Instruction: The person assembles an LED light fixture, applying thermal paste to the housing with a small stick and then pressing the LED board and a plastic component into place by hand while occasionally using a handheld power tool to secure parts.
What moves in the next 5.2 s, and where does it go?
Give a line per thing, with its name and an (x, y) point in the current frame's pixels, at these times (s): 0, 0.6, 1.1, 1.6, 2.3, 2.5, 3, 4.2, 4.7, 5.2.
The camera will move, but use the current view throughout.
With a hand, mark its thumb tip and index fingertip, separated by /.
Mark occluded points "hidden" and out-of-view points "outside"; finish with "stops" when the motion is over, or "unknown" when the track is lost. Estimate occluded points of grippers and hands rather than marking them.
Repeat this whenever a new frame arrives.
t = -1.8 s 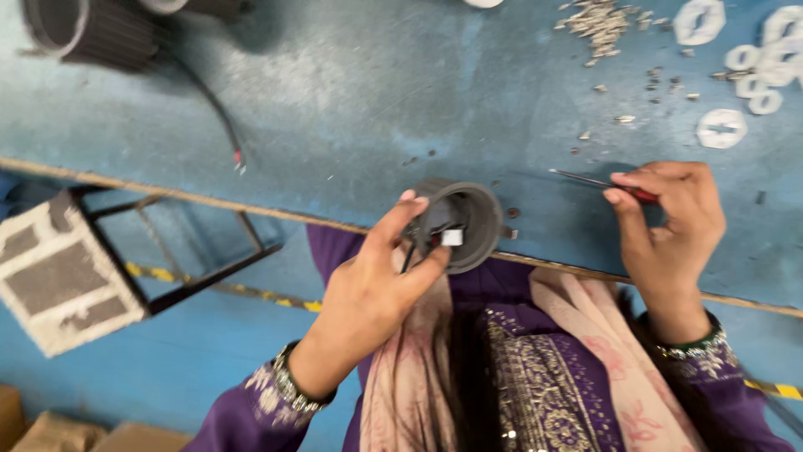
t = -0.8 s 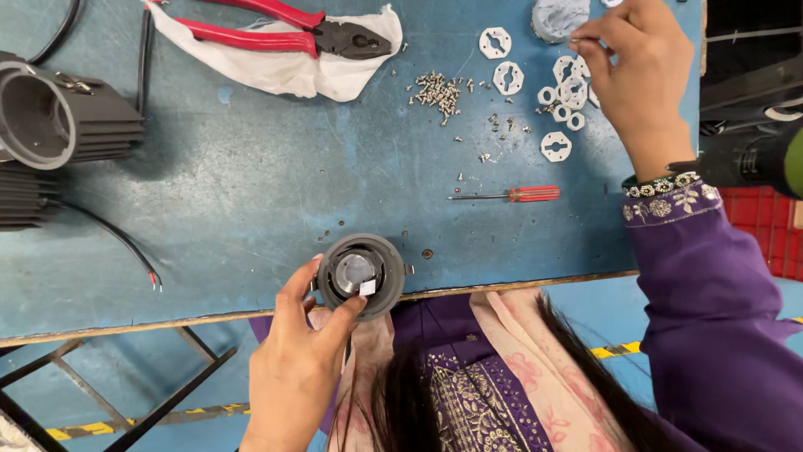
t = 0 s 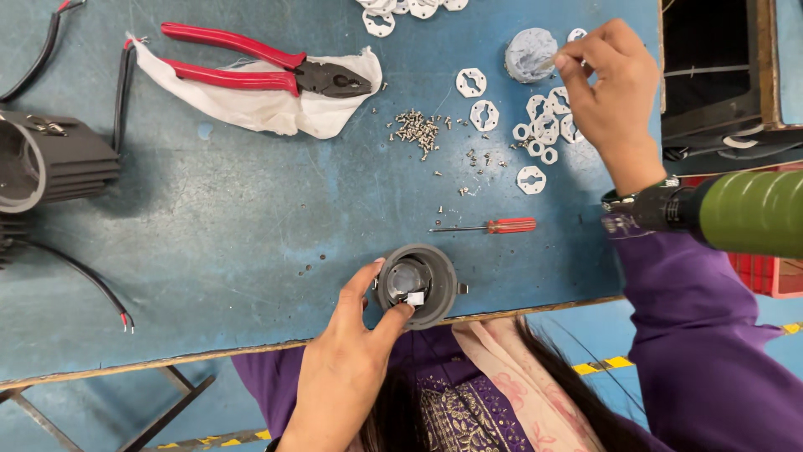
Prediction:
thin paste applicator stick: (552, 62) (567, 58) (587, 35) (595, 9) (484, 135) (459, 232) (432, 294) (434, 281) (434, 303) (431, 312)
left hand: (392, 328)/(403, 305) (394, 330)/(403, 307) (393, 327)/(403, 304) (387, 332)/(399, 303) (390, 328)/(393, 299) (371, 329)/(384, 298) (384, 334)/(395, 314) stops
right hand: (567, 65)/(566, 63) (590, 46)/(583, 53) (625, 24)/(621, 30) (634, 3)/(632, 11) (521, 116)/(518, 125) (493, 213)/(497, 208) (454, 292)/(457, 286) (458, 269)/(460, 258) (450, 301)/(460, 299) (452, 319)/(467, 323)

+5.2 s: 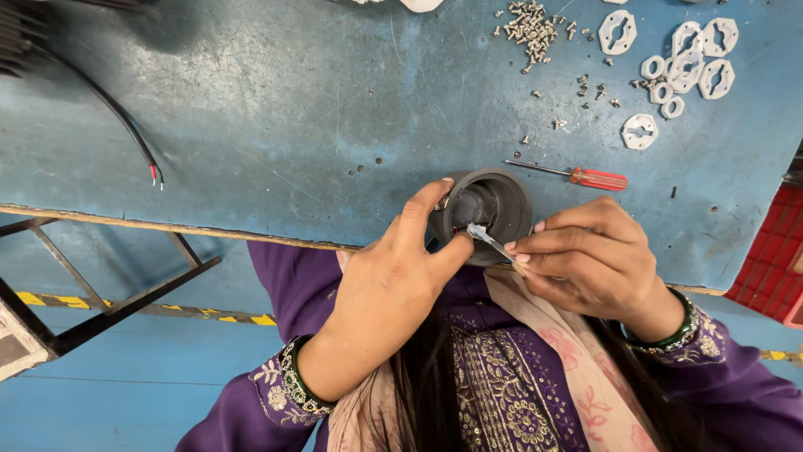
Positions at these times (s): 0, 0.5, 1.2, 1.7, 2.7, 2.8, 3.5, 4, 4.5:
thin paste applicator stick: (496, 245) (496, 245) (497, 230) (544, 190) hidden hidden hidden hidden hidden
small square LED board: (476, 231) (475, 231) (476, 230) (476, 224) (464, 206) stops
left hand: (436, 256)/(456, 239) (434, 256)/(456, 240) (435, 257)/(455, 239) (432, 253)/(455, 231) (444, 247)/(448, 202) (445, 250)/(448, 202) (441, 235)/(452, 196) (444, 238)/(451, 201) (452, 243)/(455, 210)
right hand: (516, 258)/(537, 265) (528, 269)/(525, 261) (519, 238)/(533, 248) (591, 194)/(605, 198) (742, 41)/outside (706, 80)/(752, 41) (477, 274)/(477, 211) stops

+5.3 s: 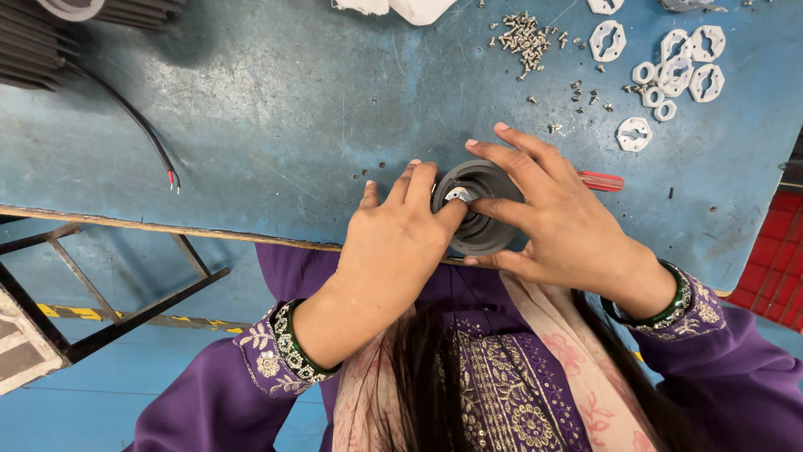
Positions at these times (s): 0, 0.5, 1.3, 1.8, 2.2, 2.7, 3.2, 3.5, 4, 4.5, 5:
white plastic LED holder: (634, 134) (634, 134) (634, 125) (637, 113) (694, 150) (476, 187) (468, 200) (466, 199) (465, 198) (470, 207) hidden
left hand: (438, 222)/(449, 192) (450, 261)/(460, 182) (348, 178)/(343, 158) (343, 200)/(335, 175) (352, 205)/(344, 180) (381, 213)/(377, 187) (368, 214)/(360, 186) (373, 217)/(364, 190) (460, 298)/(459, 234) (429, 260)/(450, 215) (441, 259)/(463, 203)
right hand: (469, 264)/(474, 211) (541, 247)/(557, 197) (631, 143)/(647, 106) (629, 130)/(656, 112) (733, 162)/(669, 160) (482, 210)/(488, 176) (474, 221)/(479, 191) (470, 220)/(475, 188) (511, 246)/(541, 184) (449, 253)/(510, 181) (448, 252)/(506, 182)

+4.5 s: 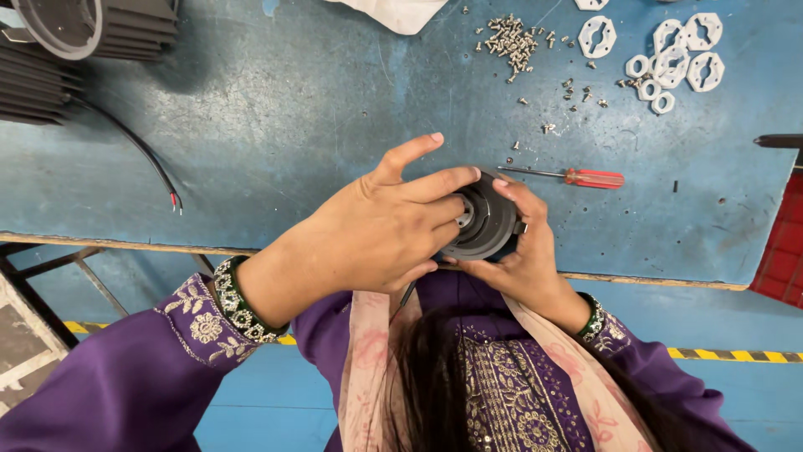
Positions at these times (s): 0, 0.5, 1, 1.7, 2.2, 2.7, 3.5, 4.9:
left hand: (427, 267)/(445, 221) (440, 265)/(458, 210) (433, 261)/(450, 219) (424, 256)/(440, 228) (440, 238)/(447, 234) (445, 245)/(451, 232) (444, 250)/(447, 235) (452, 241)/(451, 214)
right hand: (451, 258)/(506, 184) (449, 257)/(503, 185) (451, 255)/(499, 184) (454, 262)/(503, 189) (454, 262)/(505, 194) (456, 261)/(502, 206) (518, 259)/(545, 226) (484, 272)/(481, 211)

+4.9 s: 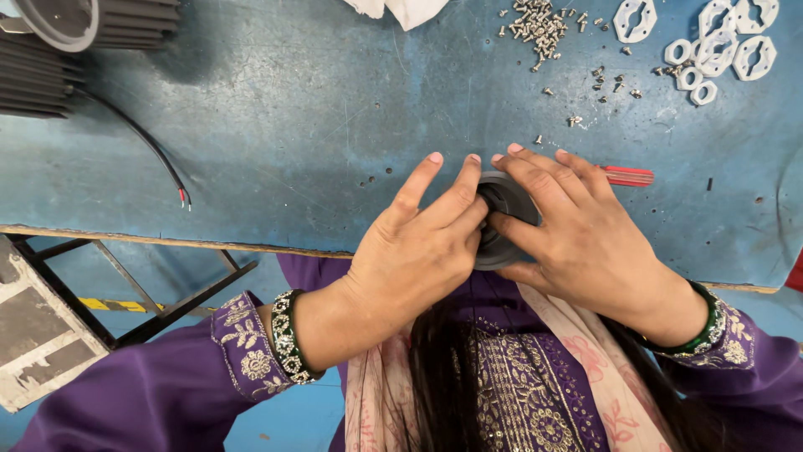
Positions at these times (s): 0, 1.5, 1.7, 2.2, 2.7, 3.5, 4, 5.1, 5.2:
round grey light housing: (499, 221) (494, 220) (491, 217) (482, 222) (480, 218) (478, 215) (480, 211) (480, 202) (480, 203)
white plastic LED holder: hidden (478, 214) (475, 211) (475, 218) (475, 213) (477, 208) (479, 205) (487, 200) (487, 200)
tiny metal screw: hidden hidden hidden hidden hidden (603, 59) (605, 66) (652, 68) (654, 67)
left hand: (464, 239)/(463, 210) (443, 253)/(446, 239) (438, 250)/(444, 235) (443, 246)/(453, 227) (437, 241)/(447, 231) (444, 238)/(454, 222) (446, 234)/(455, 221) (443, 225)/(467, 212) (443, 226)/(465, 211)
right hand: (497, 269)/(495, 207) (483, 256)/(510, 170) (485, 255)/(500, 169) (598, 192)/(628, 164) (630, 155)/(636, 141) (611, 72)/(615, 59) (604, 78)/(615, 70) (662, 75)/(662, 58) (668, 76)/(664, 60)

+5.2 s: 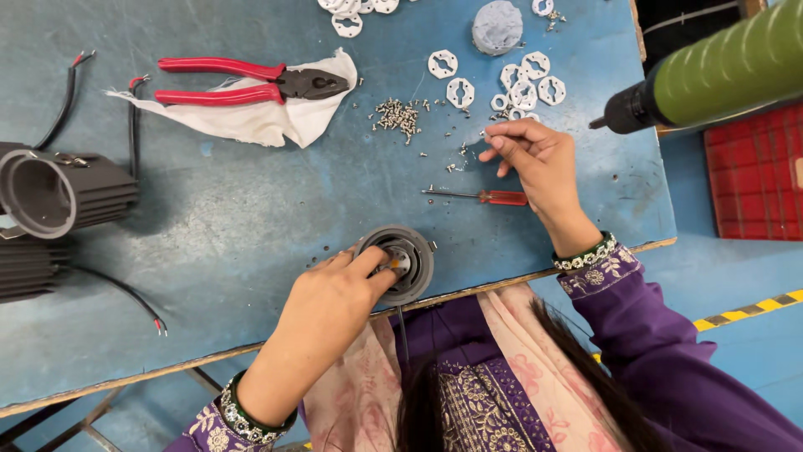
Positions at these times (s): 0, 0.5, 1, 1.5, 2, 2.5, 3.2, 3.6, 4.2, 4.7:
round grey light housing: (394, 265) (392, 265) (390, 262) (389, 262) (389, 262) (393, 261) (407, 254) (406, 253) (403, 250) (399, 250)
green electric screwdriver: (713, 75) (698, 59) (703, 125) (720, 148) (729, 148) (695, 125) (609, 169) (552, 224) (615, 151) (655, 128)
tiny metal screw: (483, 133) (548, 130) (555, 175) (588, 187) (597, 188) hidden hidden hidden hidden hidden
left hand: (370, 293)/(384, 276) (367, 294)/(383, 277) (367, 291)/(386, 271) (367, 290)/(384, 271) (367, 289)/(384, 272) (370, 288)/(386, 273) (386, 286)/(390, 277) (387, 284)/(387, 278) (383, 281)/(387, 273) (376, 284)/(385, 271)
right hand: (493, 136)/(488, 127) (549, 135)/(553, 118) (555, 180)/(557, 163) (589, 188)/(592, 174) (600, 190)/(599, 175) (620, 199)/(620, 138) (600, 259)/(580, 175) (618, 295)/(587, 241) (713, 173)/(643, 150) (664, 171)/(612, 118)

